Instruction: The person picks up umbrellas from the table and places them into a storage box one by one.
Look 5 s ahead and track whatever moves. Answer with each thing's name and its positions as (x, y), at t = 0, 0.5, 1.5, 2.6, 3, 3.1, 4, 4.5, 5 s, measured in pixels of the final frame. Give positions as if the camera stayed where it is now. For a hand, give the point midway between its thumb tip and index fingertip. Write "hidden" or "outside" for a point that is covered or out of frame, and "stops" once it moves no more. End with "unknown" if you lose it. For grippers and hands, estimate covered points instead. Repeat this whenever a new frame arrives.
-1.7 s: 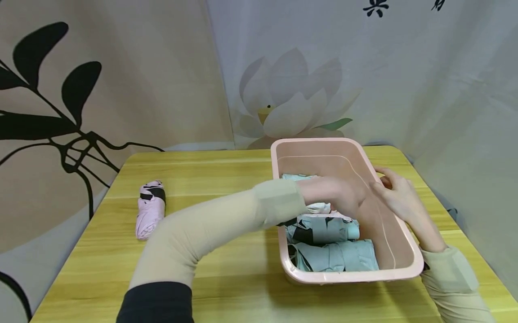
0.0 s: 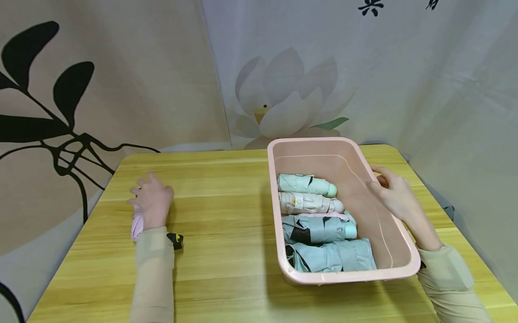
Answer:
pink folded umbrella with black pattern: (145, 213) (149, 211) (150, 210) (160, 201) (163, 198) (166, 196) (185, 179) (198, 170) (211, 164)
left hand: (153, 180) (144, 197) (145, 201) unknown

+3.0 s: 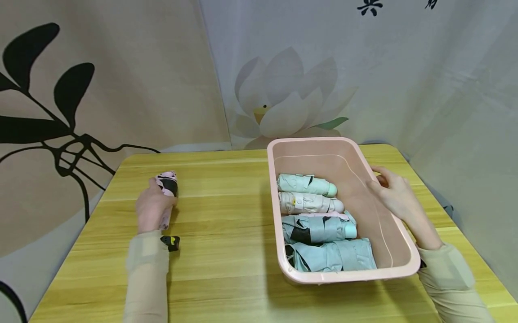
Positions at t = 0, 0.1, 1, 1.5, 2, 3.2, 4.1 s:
pink folded umbrella with black pattern: (163, 198) (166, 196) (185, 179) (197, 170) (211, 164) (247, 157) hidden
left hand: (158, 190) (161, 189) (182, 172) (195, 165) (207, 159) (243, 155) unknown

